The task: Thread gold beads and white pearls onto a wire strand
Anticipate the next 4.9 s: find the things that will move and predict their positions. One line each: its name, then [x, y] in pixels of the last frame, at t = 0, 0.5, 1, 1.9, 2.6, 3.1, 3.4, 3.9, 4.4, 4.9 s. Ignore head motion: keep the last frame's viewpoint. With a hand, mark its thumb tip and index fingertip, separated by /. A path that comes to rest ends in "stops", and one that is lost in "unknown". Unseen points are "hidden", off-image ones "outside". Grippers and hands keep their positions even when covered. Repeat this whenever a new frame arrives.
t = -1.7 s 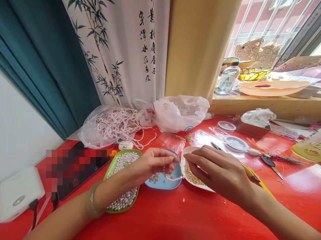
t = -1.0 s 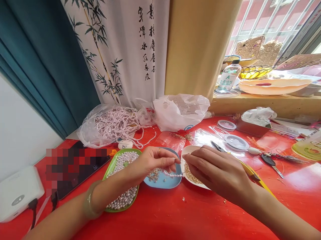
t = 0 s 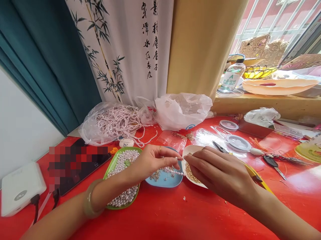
pearl and gold bead strand: [173, 171] [175, 170] [175, 172] [175, 173] [176, 173] [177, 174] [175, 173] [174, 174] [168, 174] [164, 176]
left hand: [179, 161]/[183, 160] [180, 161]/[182, 155] [178, 161]/[177, 160] [179, 163]/[176, 160] [180, 164]/[178, 162] [180, 165]/[178, 164] [179, 165]/[176, 161] [179, 163]/[176, 161] [178, 160]/[177, 158] [179, 159]/[173, 157]
right hand: [192, 164]/[189, 166] [189, 161]/[186, 162] [190, 164]/[187, 168] [187, 162]/[183, 164] [189, 164]/[187, 171] [189, 165]/[187, 172] [188, 163]/[184, 168] [185, 164]/[181, 164] [186, 161]/[184, 164] [183, 160]/[181, 164]

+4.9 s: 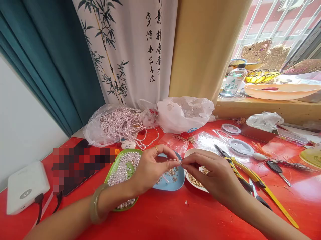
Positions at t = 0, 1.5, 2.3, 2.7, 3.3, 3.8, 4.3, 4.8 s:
pearl and gold bead strand: [166, 179] [166, 179] [166, 177] [171, 177] [174, 175] [172, 178] [171, 181] [172, 181]
left hand: [181, 162]/[175, 160] [179, 163]/[173, 158] [176, 155]/[177, 157] [175, 157]/[175, 158] [174, 160]/[175, 162] [177, 160]/[178, 161] [178, 165]/[177, 164] [177, 161]/[175, 164]
right hand: [185, 164]/[183, 167] [183, 165]/[181, 161] [182, 162]/[181, 162] [182, 162]/[182, 164] [182, 164]/[181, 166] [182, 163]/[181, 165] [180, 170]/[179, 171] [181, 169]/[180, 169]

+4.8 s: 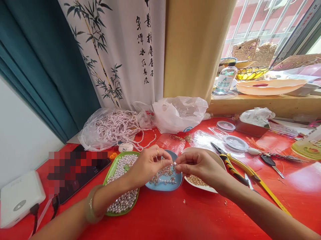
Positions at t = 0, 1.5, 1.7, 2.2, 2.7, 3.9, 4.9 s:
pearl and gold bead strand: [168, 181] [169, 178] [168, 176] [169, 174] [169, 173] [174, 168] [170, 173]
left hand: [172, 161]/[170, 164] [171, 160]/[171, 165] [171, 161]/[171, 167] [172, 159]/[172, 163] [171, 161]/[170, 167] [169, 154]/[170, 158] [173, 160]/[177, 162]
right hand: [176, 168]/[176, 169] [187, 157]/[185, 160] [187, 158]/[184, 161] [179, 159]/[178, 162] [188, 160]/[186, 165] [196, 149]/[193, 155] [186, 157]/[182, 159]

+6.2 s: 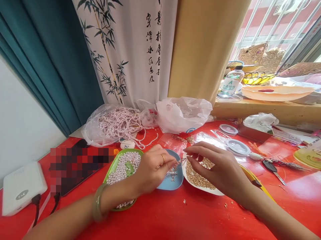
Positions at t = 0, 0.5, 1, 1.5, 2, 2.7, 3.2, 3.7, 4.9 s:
left hand: [176, 161]/[177, 167] [175, 164]/[176, 168] [175, 167]/[175, 174] [177, 164]/[181, 159] [176, 163]/[182, 160] [172, 171]/[178, 169] [176, 164]/[181, 159] [179, 158]/[177, 158] [180, 160]/[180, 161]
right hand: [192, 157]/[185, 154] [193, 161]/[189, 167] [192, 160]/[189, 163] [191, 158]/[188, 161] [190, 160]/[188, 165] [192, 163]/[186, 166] [191, 156]/[188, 157] [182, 160]/[182, 161] [181, 166]/[177, 169]

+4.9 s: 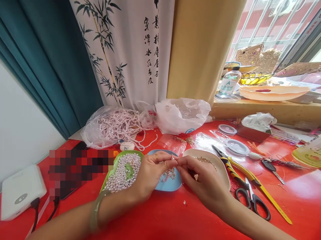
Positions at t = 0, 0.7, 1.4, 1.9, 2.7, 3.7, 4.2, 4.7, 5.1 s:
pearl and gold bead strand: [168, 173] [167, 174] [172, 176] [171, 176] [160, 180] [167, 169] [147, 135] [139, 118] [144, 116]
blue tray of gold rings: [164, 173] [164, 173] [164, 173] [164, 173] [164, 173] [164, 173] [162, 170] [163, 192] [164, 193]
left hand: [178, 161]/[179, 161] [175, 160]/[176, 161] [182, 172]/[184, 166] [181, 169]/[179, 165] [177, 163]/[178, 163] [167, 152]/[168, 148] [150, 121]/[154, 117] [147, 95]/[152, 92] [151, 94]/[155, 91]
right hand: [180, 166]/[176, 170] [177, 171]/[176, 179] [184, 165]/[172, 155] [189, 161]/[185, 164] [237, 159]/[241, 163] [243, 190]/[239, 176] [173, 192]/[165, 186] [181, 220]/[181, 223] [173, 147]/[172, 147]

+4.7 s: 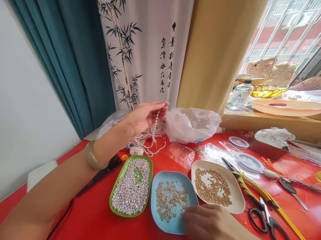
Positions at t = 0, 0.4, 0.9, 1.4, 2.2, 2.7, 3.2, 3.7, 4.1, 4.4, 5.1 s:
pearl and gold bead strand: [155, 127] [159, 125] [164, 128] [170, 132] [177, 155] [176, 159] [176, 162] [180, 167] [181, 172] [181, 174] [182, 176]
cream tray of gold beads: [217, 186] [217, 186] [217, 186] [254, 167] [241, 239] stops
dark red-handled pliers: hidden hidden hidden [222, 180] [222, 180] [215, 176] [229, 164] [229, 162] [224, 181] stops
left hand: [164, 106]/[168, 104] [167, 105]/[170, 103] [172, 110]/[176, 106] [177, 117]/[181, 114] [187, 140]/[189, 138] [184, 146]/[186, 143] [187, 151]/[189, 149] [194, 158]/[194, 154] [195, 161]/[196, 156] [198, 164]/[198, 158] [203, 166]/[199, 159]
right hand: [193, 233]/[192, 237] [182, 157]/[180, 156] [214, 153]/[216, 152] [263, 156]/[255, 159] [234, 183]/[233, 184] [218, 185]/[219, 175] [230, 168]/[221, 162] [223, 176]/[211, 166] [218, 187]/[214, 189] [218, 188]/[218, 189] [220, 188]/[220, 192]

